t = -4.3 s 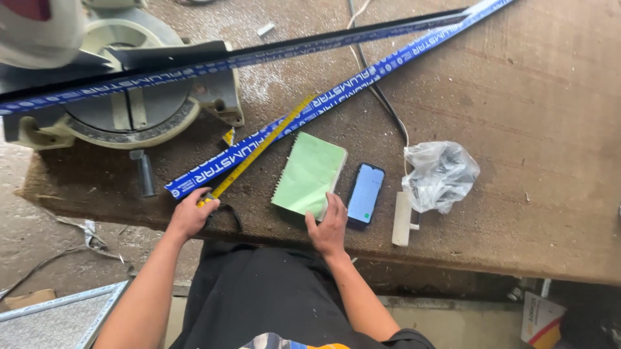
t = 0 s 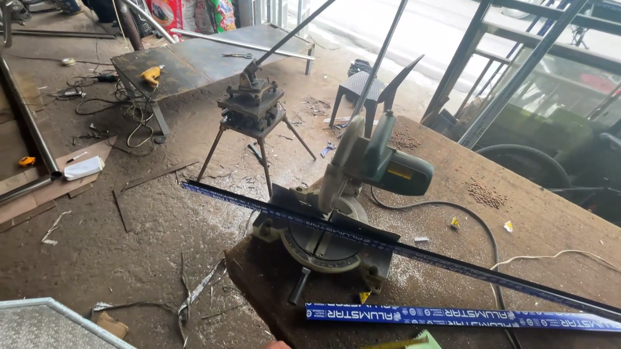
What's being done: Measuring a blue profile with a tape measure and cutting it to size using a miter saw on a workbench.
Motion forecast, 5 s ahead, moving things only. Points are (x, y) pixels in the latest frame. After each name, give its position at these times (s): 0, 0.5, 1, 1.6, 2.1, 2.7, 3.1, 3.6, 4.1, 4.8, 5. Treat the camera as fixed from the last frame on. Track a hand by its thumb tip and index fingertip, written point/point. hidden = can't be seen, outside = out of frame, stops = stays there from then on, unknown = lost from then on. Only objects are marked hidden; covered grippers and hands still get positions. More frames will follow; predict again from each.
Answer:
yellow tape measure: hidden outside outside outside outside outside outside outside outside (316, 330) (318, 324)
long blue aluminium profile: (388, 246) (388, 246) (388, 246) (388, 246) (388, 246) (388, 246) (388, 246) (388, 246) (388, 246) (327, 191) (333, 200)

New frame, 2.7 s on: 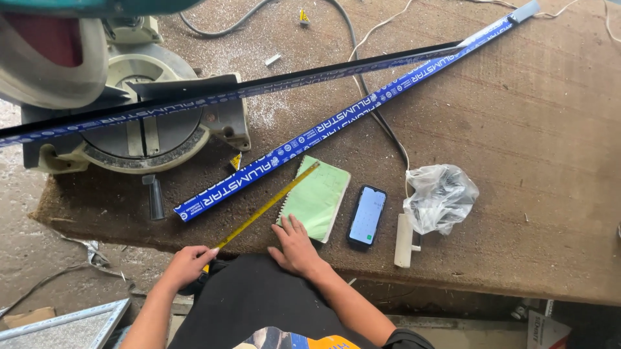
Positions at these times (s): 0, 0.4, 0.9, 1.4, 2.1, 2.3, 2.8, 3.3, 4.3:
yellow tape measure: (202, 269) (267, 262) (283, 264) (237, 255) (182, 244) (182, 237) (216, 225) (214, 148) (268, 104)
long blue aluminium profile: (213, 96) (213, 96) (213, 96) (213, 96) (153, 113) (153, 112) (53, 92) (53, 92) (114, 100)
left hand: (217, 250)/(215, 264) (267, 246)/(269, 248) (180, 266)/(187, 253) outside outside outside outside/(1, 189) (89, 155)/(85, 143) (62, 143)/(46, 115)
right hand: (270, 251)/(273, 227) (262, 265)/(259, 226) (265, 263)/(281, 265) (213, 253)/(236, 254) (158, 237)/(183, 243) (156, 232)/(182, 238) (191, 213)/(213, 221) (187, 149)/(215, 153) (251, 107)/(267, 105)

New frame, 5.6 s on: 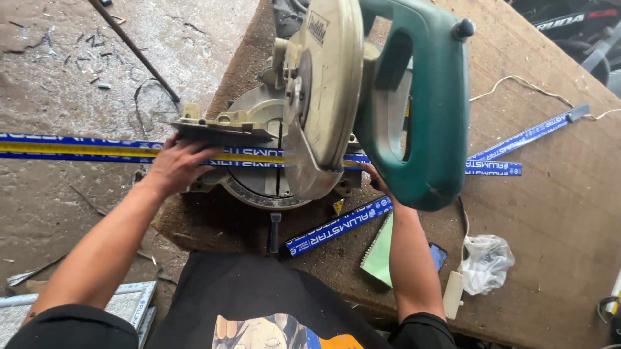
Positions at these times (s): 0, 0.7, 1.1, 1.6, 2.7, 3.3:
long blue aluminium profile: (254, 156) (243, 158) (247, 156) (302, 155) stops
left hand: (216, 168)/(222, 152) (281, 188)/(288, 164) (288, 184)/(286, 163) (287, 184)/(281, 163) (283, 173)/(285, 153) (285, 169)/(290, 155)
right hand: (364, 160)/(363, 163) (351, 165)/(365, 162) (345, 181)/(370, 161) (356, 186)/(360, 172) (346, 310)/(345, 304) (377, 300)/(378, 293)

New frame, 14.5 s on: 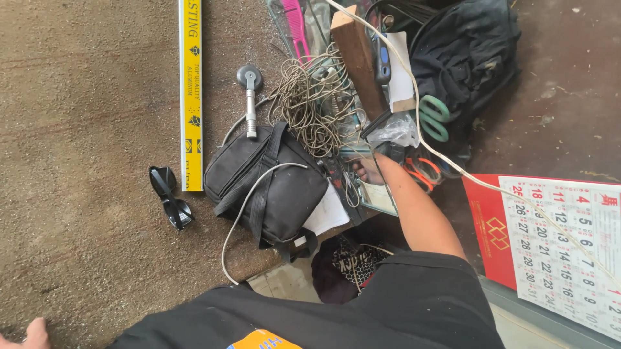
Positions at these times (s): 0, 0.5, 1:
right hand: (357, 161)/(347, 161) (357, 158)/(351, 162) (420, 159)/(415, 159)

